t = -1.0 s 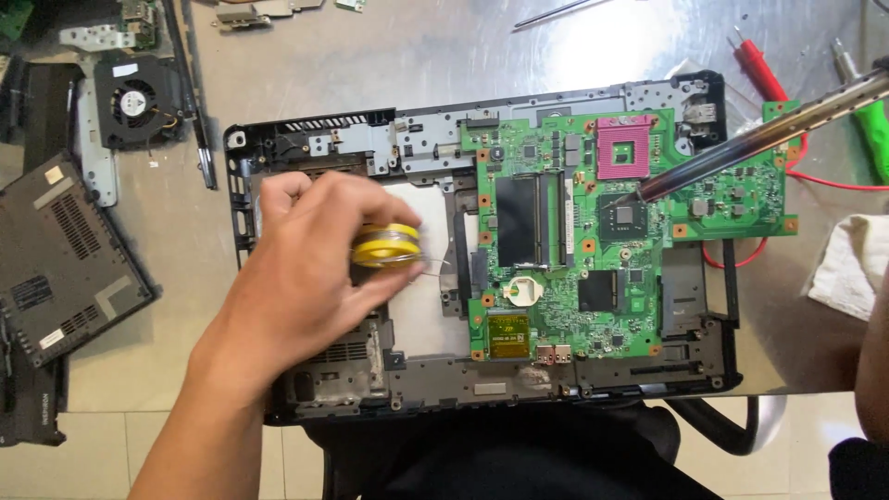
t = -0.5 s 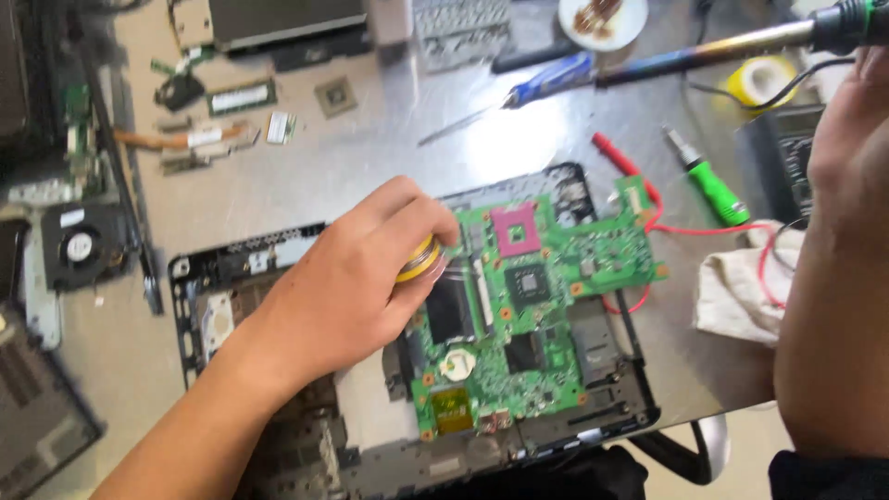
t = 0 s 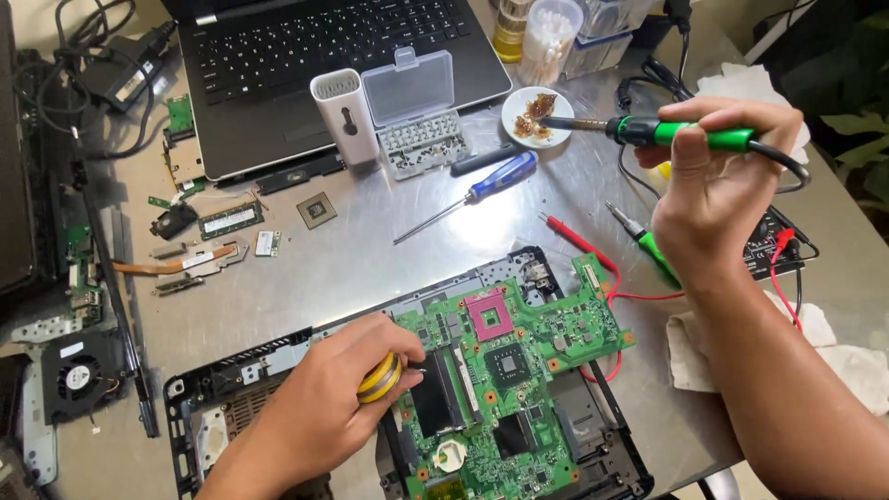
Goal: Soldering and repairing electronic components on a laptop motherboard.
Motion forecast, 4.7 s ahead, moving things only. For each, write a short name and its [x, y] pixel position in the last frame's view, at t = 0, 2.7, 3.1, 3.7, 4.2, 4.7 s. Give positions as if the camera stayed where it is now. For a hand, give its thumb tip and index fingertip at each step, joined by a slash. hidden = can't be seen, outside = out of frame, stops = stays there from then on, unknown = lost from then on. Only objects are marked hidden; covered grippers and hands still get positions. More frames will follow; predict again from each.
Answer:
green and black soldering iron: [632, 131] hidden [766, 389] [712, 452] [710, 447] [708, 446]
yellow solder wire spool: [379, 378] [324, 456] [340, 470] [358, 477] [365, 481] [393, 464]
left hand: [415, 374]/[412, 370] [385, 438]/[379, 433] [399, 448]/[376, 447] [417, 456]/[384, 455] [424, 454]/[394, 456] [447, 463]/[439, 437]

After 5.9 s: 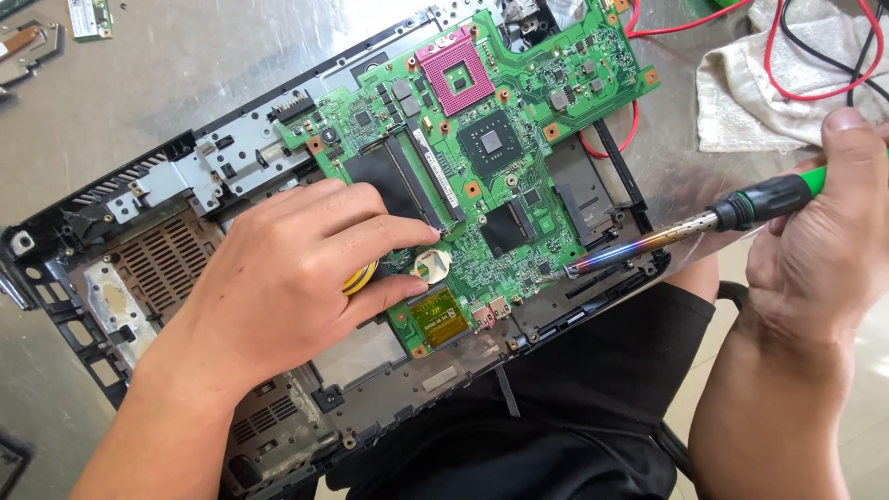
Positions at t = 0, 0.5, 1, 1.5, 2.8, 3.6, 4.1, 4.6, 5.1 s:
green and black soldering iron: [738, 211] [740, 207] [758, 221] [752, 223] [752, 223] [760, 227] [764, 233] [767, 246] [771, 242]
left hand: [424, 280]/[424, 237] [423, 278]/[423, 239] [423, 279]/[423, 237] [424, 281]/[421, 236] [423, 282]/[396, 255] stops
right hand: [852, 117]/[856, 144] [856, 113]/[856, 145] outside outside/[868, 169] outside outside outside/[888, 215] outside/[856, 222] outside/[857, 221]

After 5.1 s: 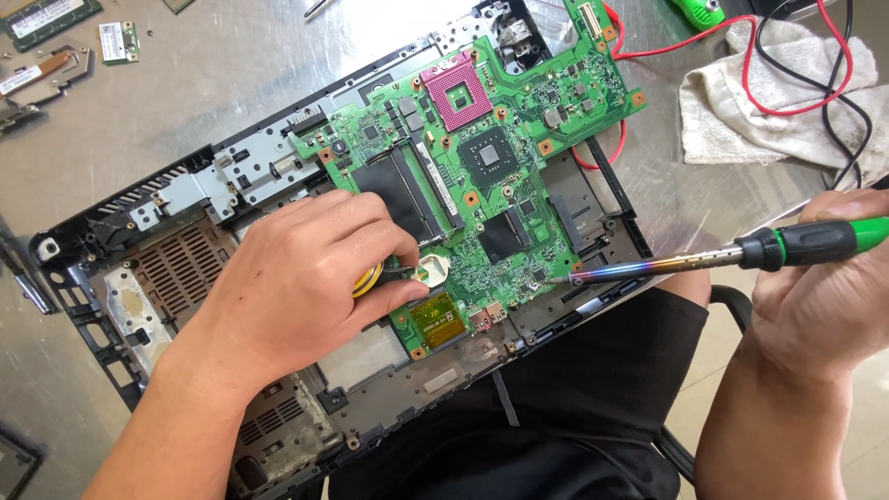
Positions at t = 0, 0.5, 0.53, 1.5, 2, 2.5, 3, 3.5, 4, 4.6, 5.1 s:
green and black soldering iron: [763, 250] [747, 251] [747, 250] [762, 250] [756, 249] [760, 285] [761, 303] [752, 297] [740, 280] [748, 259] [750, 269]
right hand: [873, 207]/[843, 229] [872, 197]/[834, 222] [873, 196]/[833, 221] [872, 200]/[845, 229] [866, 197]/[850, 232] [870, 257]/[839, 273] [872, 279]/[845, 292] [882, 275]/[845, 286] [871, 231]/[838, 274] [877, 199]/[825, 252] [869, 221]/[837, 259]

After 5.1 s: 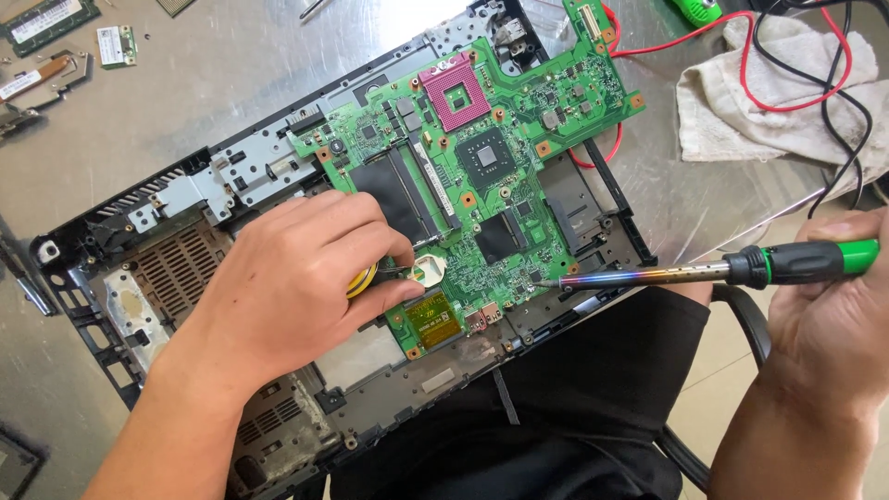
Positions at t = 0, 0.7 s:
green and black soldering iron: [750, 267] [769, 286]
right hand: [870, 217]/[839, 256] [885, 252]/[861, 267]

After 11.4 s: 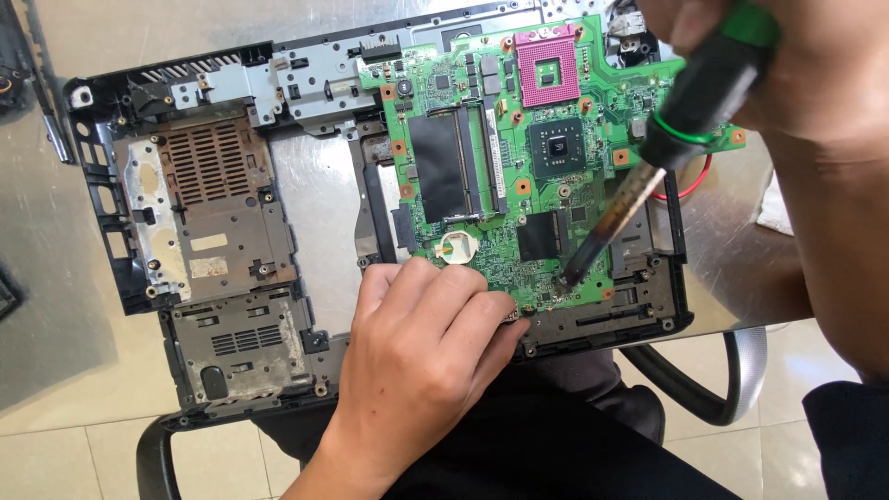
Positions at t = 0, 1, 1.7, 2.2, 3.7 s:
green and black soldering iron: hidden [706, 166] [717, 181] stops

